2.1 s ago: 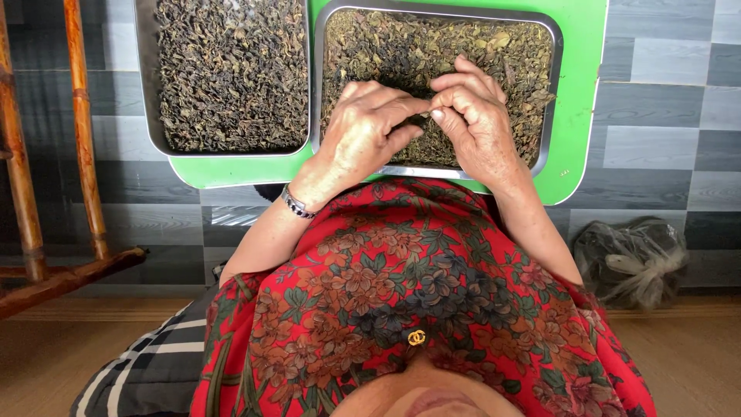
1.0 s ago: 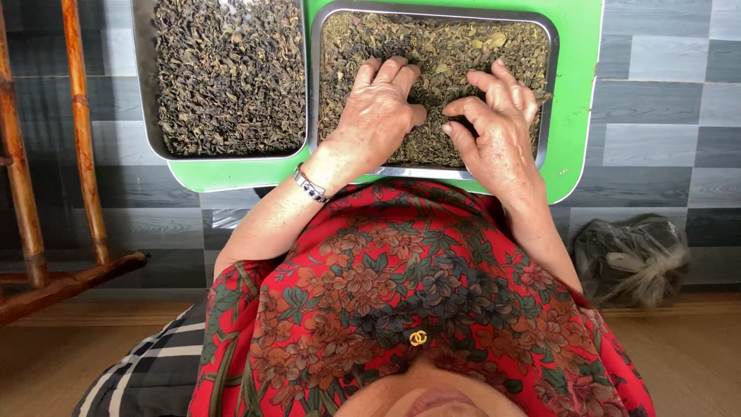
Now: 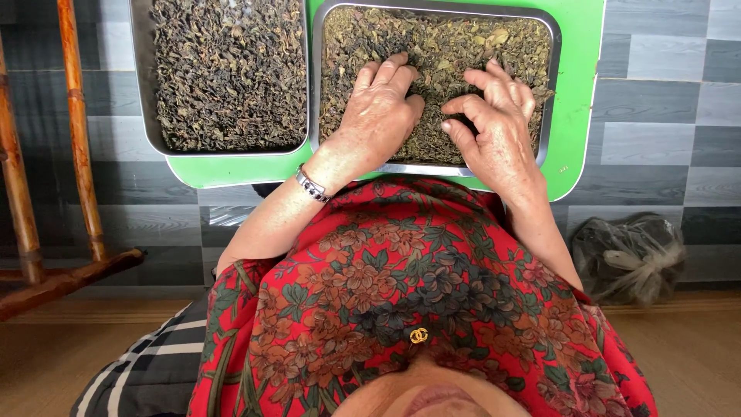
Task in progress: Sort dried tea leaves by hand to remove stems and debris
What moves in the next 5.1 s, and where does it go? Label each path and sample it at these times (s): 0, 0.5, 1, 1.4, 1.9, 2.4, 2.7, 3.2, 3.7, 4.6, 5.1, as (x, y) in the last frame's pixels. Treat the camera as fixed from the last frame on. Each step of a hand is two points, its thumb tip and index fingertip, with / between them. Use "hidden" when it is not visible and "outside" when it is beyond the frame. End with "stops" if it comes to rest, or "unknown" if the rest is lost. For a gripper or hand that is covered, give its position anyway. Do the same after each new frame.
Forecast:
left hand: (416, 107)/(406, 110) (410, 97)/(411, 97) (307, 69)/(309, 71) (262, 78)/(265, 81) (318, 91)/(318, 88) (380, 122)/(383, 120) (380, 124)/(372, 132) (340, 102)/(344, 104) (347, 104)/(349, 106) (411, 111)/(404, 111) (393, 87)/(394, 95)
right hand: (446, 123)/(447, 109) (442, 122)/(444, 110) (420, 125)/(402, 95) (423, 114)/(417, 105) (424, 99)/(420, 90) (401, 78)/(400, 65) (287, 74)/(271, 33) (392, 109)/(390, 100) (396, 104)/(399, 101) (448, 97)/(453, 91) (447, 94)/(452, 89)

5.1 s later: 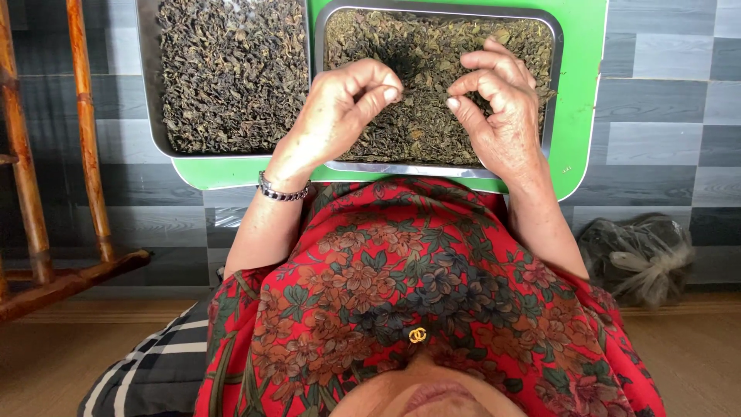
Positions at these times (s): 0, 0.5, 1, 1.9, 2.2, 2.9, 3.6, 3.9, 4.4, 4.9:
left hand: (394, 90)/(396, 97) (404, 110)/(410, 101) (415, 108)/(409, 103) (417, 107)/(409, 110) (419, 112)/(415, 111) (413, 114)/(419, 103) (416, 114)/(412, 117) (411, 110)/(418, 114) (412, 121)/(408, 96) (411, 123)/(407, 110)
right hand: (449, 96)/(453, 91) (440, 108)/(444, 101) (441, 107)/(444, 104) (442, 106)/(447, 103) (404, 82)/(406, 90) (364, 84)/(355, 88) (418, 113)/(415, 109) (423, 114)/(417, 108) (426, 116)/(422, 106) (417, 130)/(417, 102)

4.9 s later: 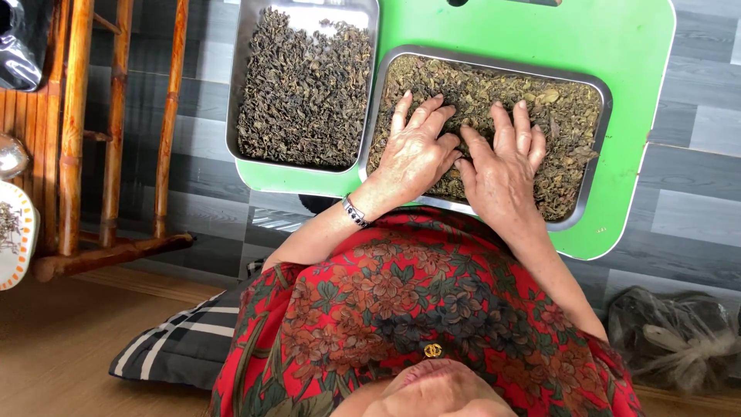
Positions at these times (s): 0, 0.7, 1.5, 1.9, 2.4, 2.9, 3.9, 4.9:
left hand: (457, 155)/(455, 143) (462, 155)/(457, 150) (468, 156)/(475, 138) (466, 147)/(473, 120) (471, 140)/(470, 129) (354, 97)/(345, 92) (426, 125)/(428, 108) (449, 117)/(450, 116)
right hand: (462, 162)/(466, 137) (461, 161)/(471, 152) (470, 150)/(477, 148) (480, 142)/(477, 135) (477, 136)/(472, 129) (470, 159)/(474, 140) (475, 157)/(482, 161) (481, 153)/(485, 152)

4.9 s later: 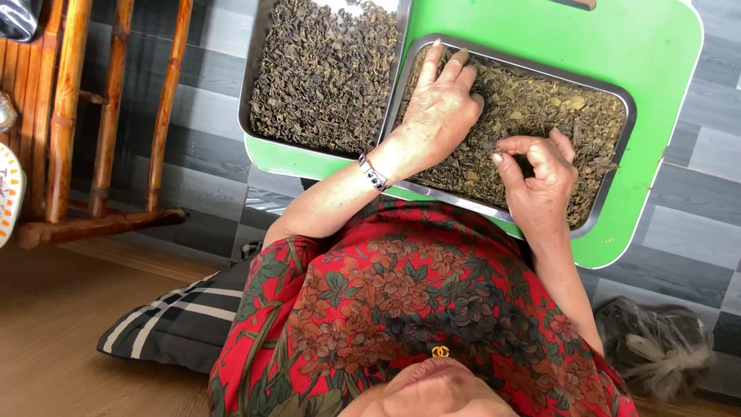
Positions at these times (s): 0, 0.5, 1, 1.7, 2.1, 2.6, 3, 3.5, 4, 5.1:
dried tea leaf: (498, 149) (498, 150) (504, 139) (468, 147) (472, 143) hidden hidden hidden hidden hidden
left hand: (465, 111)/(465, 110) (481, 114)/(481, 109) (383, 79)/(387, 82) (455, 154)/(463, 132) (467, 150)/(469, 142) (351, 87)/(350, 71) (414, 121)/(405, 110) (441, 141)/(438, 112) (440, 142)/(432, 127) (456, 132)/(471, 122)
right hand: (497, 150)/(501, 149) (511, 148)/(512, 142) (507, 141)/(513, 140) (475, 149)/(478, 144) (470, 149)/(486, 134) (471, 147)/(472, 142) (463, 154)/(464, 147) (463, 157)/(463, 151) (463, 159)/(465, 153) (468, 142)/(468, 130)

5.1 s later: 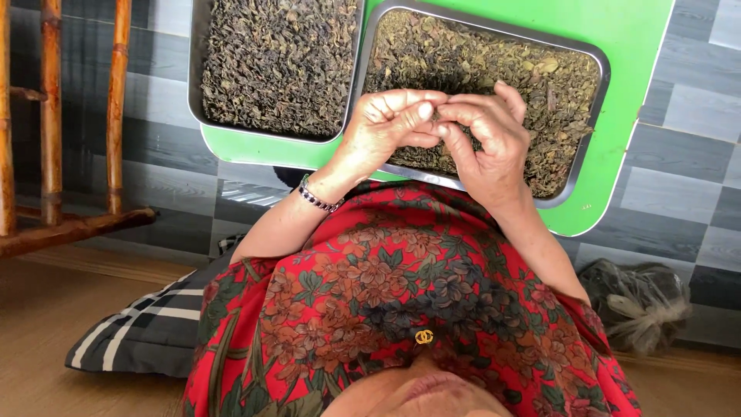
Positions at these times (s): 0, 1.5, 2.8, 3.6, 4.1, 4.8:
dried tea leaf: (435, 116) (434, 131) hidden hidden hidden hidden
left hand: (430, 111)/(445, 99) (425, 117)/(445, 93) (261, 52)/(263, 38) (418, 125)/(423, 88) (397, 99)/(394, 98) (401, 96)/(407, 86)
right hand: (442, 120)/(442, 108) (452, 121)/(456, 107) (373, 73)/(363, 33) (465, 127)/(468, 118) (460, 135)/(462, 127) (458, 136)/(461, 130)

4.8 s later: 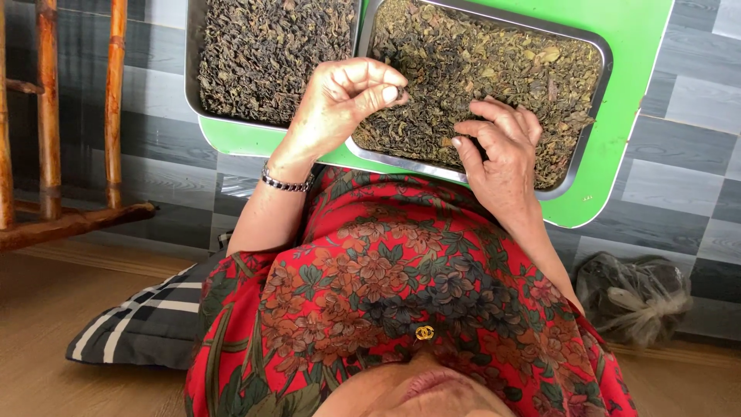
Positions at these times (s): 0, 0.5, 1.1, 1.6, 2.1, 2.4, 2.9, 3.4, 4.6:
dried tea leaf: (401, 94) (329, 48) hidden hidden hidden hidden hidden hidden hidden
left hand: (397, 94)/(403, 83) (325, 48)/(323, 37) (359, 101)/(356, 99) (366, 90)/(362, 96) (322, 91)/(323, 78) (353, 133)/(355, 129) (361, 119)/(352, 123) (374, 134)/(384, 121) (392, 108)/(394, 97)
right hand: (456, 134)/(458, 128) (456, 133)/(458, 128) (455, 134)/(457, 128) (454, 136)/(457, 130) (453, 134)/(455, 129) (453, 134)/(455, 130) (453, 136)/(455, 130) (453, 137)/(455, 130) (421, 128)/(426, 121)

